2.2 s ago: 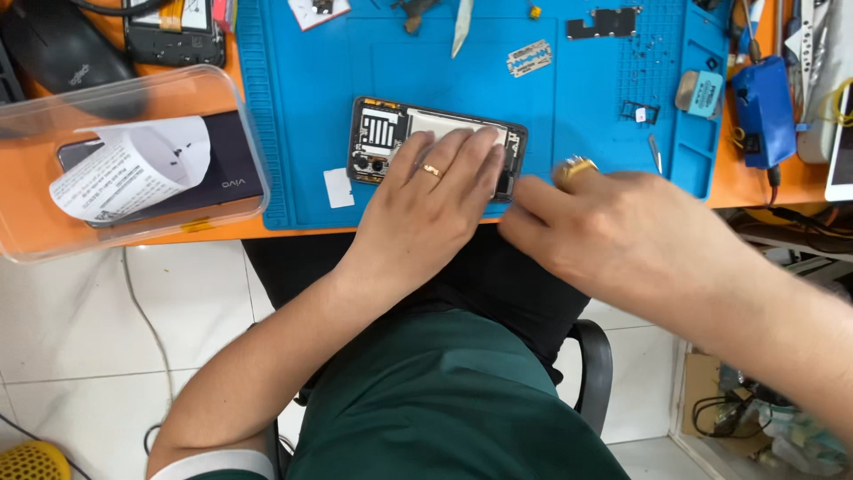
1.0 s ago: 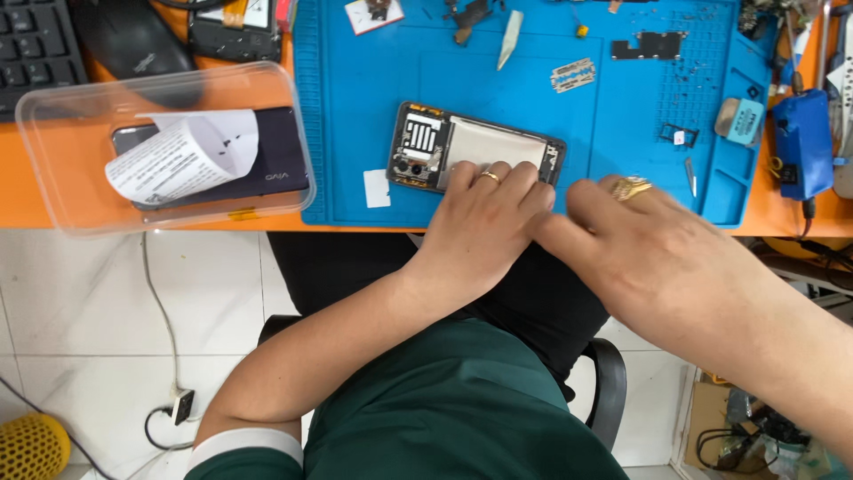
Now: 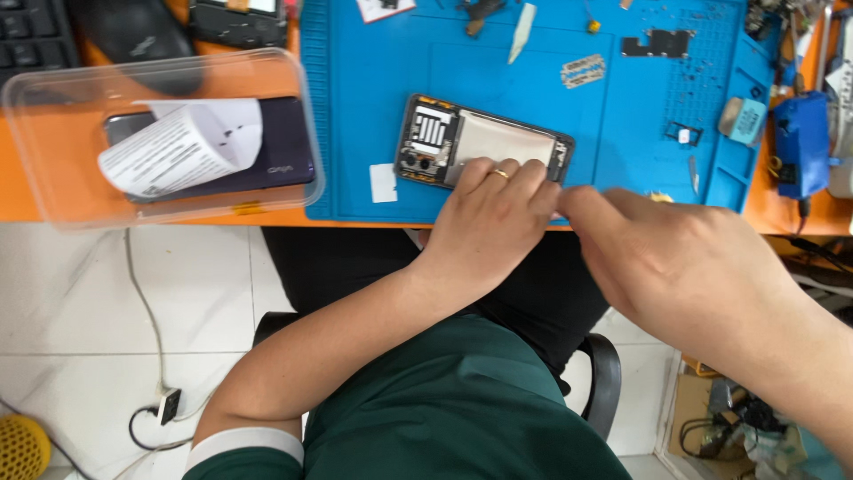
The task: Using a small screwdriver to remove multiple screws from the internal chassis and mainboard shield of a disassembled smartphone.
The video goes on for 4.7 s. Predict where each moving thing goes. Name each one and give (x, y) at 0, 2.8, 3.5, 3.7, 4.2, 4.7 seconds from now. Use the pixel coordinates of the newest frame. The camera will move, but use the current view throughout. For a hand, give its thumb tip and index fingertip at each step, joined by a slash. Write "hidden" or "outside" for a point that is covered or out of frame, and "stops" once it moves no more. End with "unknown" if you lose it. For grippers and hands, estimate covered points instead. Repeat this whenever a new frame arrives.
black smartphone with back removed: (484, 149) (513, 76) (501, 82) (508, 93) (500, 110) (473, 108)
small needle-tip squeeze bottle: hidden hidden (627, 248) (617, 247) (579, 265) (572, 264)
left hand: (546, 199)/(537, 207) (522, 50)/outside outside/(551, 4) (444, 5)/outside (426, 33)/outside (380, 56)/outside

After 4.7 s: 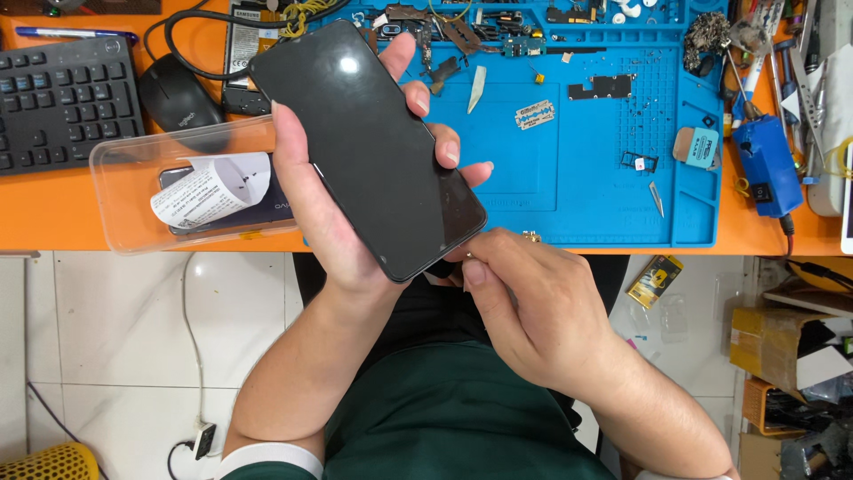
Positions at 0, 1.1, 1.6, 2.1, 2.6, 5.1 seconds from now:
black smartphone with back removed: (369, 151) outside outside outside outside (372, 120)
small needle-tip squeeze bottle: (471, 269) (242, 226) (248, 198) (249, 189) (219, 184) hidden
left hand: (283, 121)/(405, 53) outside outside outside outside (326, 60)/(393, 64)
right hand: (477, 269)/(451, 263) (171, 188)/(189, 203) (207, 156)/(206, 169) (204, 150)/(205, 153) (154, 153)/(178, 156) unknown

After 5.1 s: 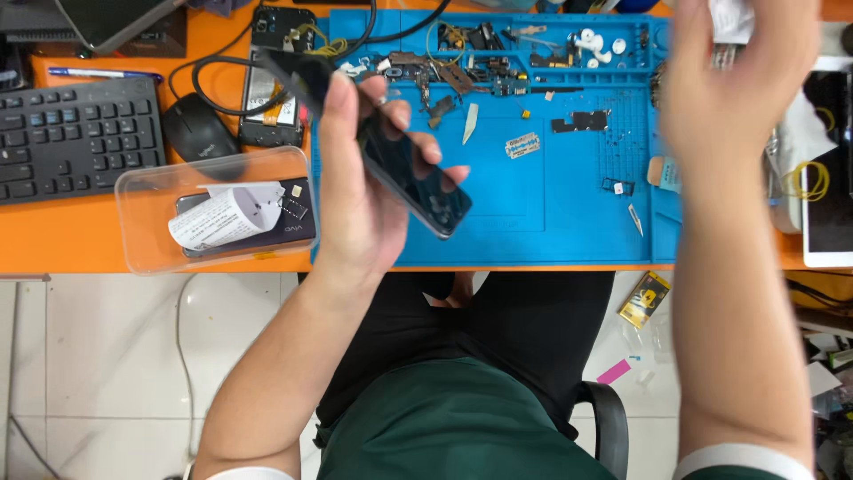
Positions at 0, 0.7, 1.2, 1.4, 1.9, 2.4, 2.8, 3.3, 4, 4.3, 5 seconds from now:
black smartphone with back removed: (373, 140) (433, 170) (462, 136) (447, 162) (449, 166) (455, 180) (456, 178) (448, 172) (458, 185) (477, 193) (511, 207)
left hand: (335, 90)/(391, 93) (412, 124)/(460, 115) (450, 138)/(337, 77) (462, 146)/(381, 97) (461, 153)/(393, 105) (468, 170)/(407, 121) (474, 173)/(409, 116) (481, 179)/(412, 115) (510, 214)/(458, 150) (526, 232)/(493, 175) (550, 251)/(547, 195)

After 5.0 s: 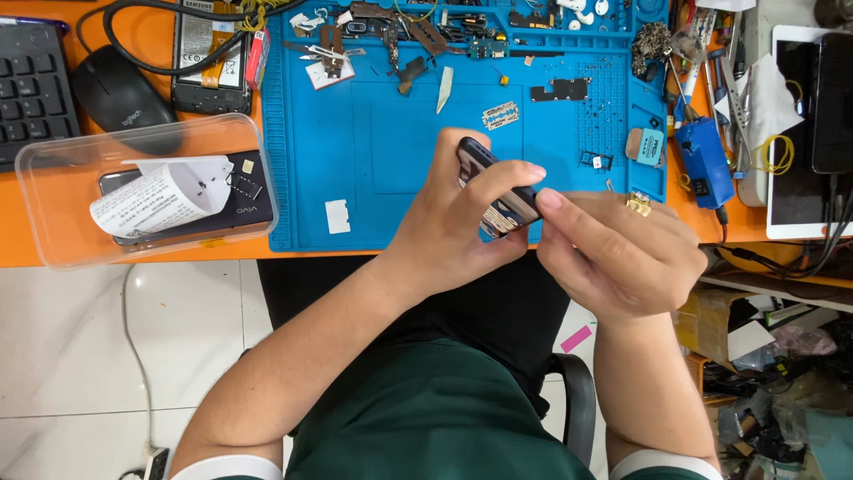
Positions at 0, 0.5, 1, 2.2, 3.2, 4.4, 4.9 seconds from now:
black smartphone with back removed: (496, 189) (496, 173) (488, 195) (450, 192) (430, 180) (434, 177) (425, 181)
left hand: (533, 235)/(536, 177) (504, 203)/(509, 126) (524, 191)/(564, 194) (466, 193)/(471, 191) (481, 219)/(433, 70) (484, 217)/(443, 76) (477, 193)/(427, 76)
right hand: (564, 200)/(550, 203) (562, 207)/(565, 201) (572, 227)/(575, 226) (522, 213)/(541, 224) (508, 202)/(511, 204) (496, 190)/(508, 207) (454, 156)/(469, 176)

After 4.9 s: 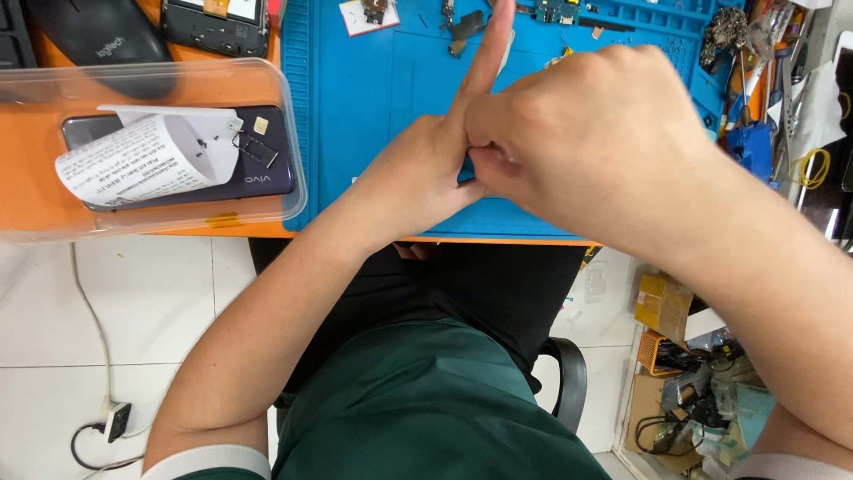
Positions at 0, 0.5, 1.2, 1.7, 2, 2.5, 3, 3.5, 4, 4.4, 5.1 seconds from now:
black smartphone with back removed: (469, 160) (540, 179) (607, 184) (546, 175) (513, 169) (515, 172) (527, 179) (523, 189) (526, 195) (525, 195) (515, 183)
left hand: (520, 177)/(493, 30) (496, 141)/(656, 55) (598, 208)/(617, 132) (502, 154)/(581, 143) (509, 142)/(577, 157) (497, 145)/(584, 170) (535, 162)/(594, 181) (549, 198)/(532, 187) (530, 185)/(529, 193) (527, 182)/(527, 190) (523, 199)/(521, 190)
right hand: (509, 135)/(525, 161) (575, 144)/(575, 181) (692, 212)/(693, 212) (601, 229)/(615, 214) (581, 234)/(597, 222) (598, 232)/(599, 230) (619, 214)/(619, 212) (606, 233)/(605, 223) (585, 225)/(613, 238) (599, 248)/(579, 219) (575, 214)/(583, 182)

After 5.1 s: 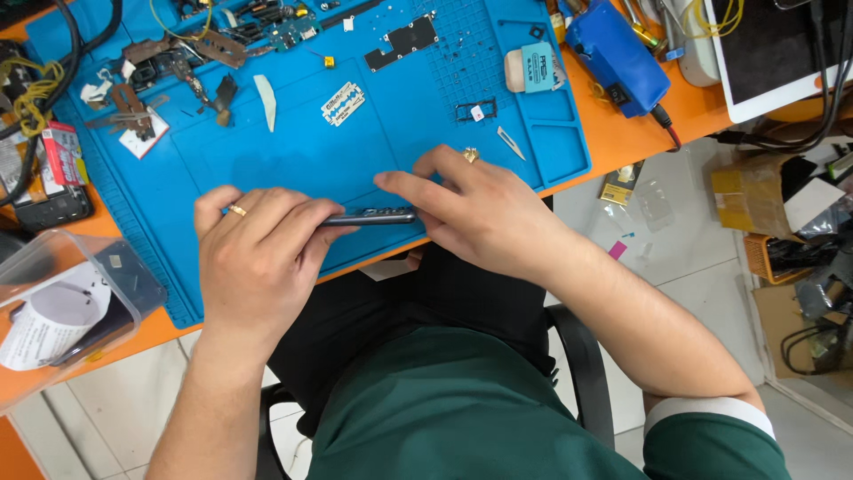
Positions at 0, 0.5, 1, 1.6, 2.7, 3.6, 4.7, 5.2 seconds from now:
black smartphone with back removed: (323, 217) (327, 244) (324, 242) (323, 243) (336, 243) (342, 242) (342, 225) (350, 226)
left hand: (353, 223)/(334, 220) (346, 248)/(350, 252) (346, 250)/(348, 252) (348, 293)/(357, 291) (354, 283)/(354, 274) (382, 280)/(340, 209) (377, 268)/(325, 196) (376, 265)/(325, 198)
right hand: (422, 209)/(387, 186) (423, 269)/(416, 259) (407, 282)/(394, 262) (405, 287)/(401, 267) (457, 161)/(455, 154) (641, 49)/(635, 26) (771, 49)/(762, 32) unknown

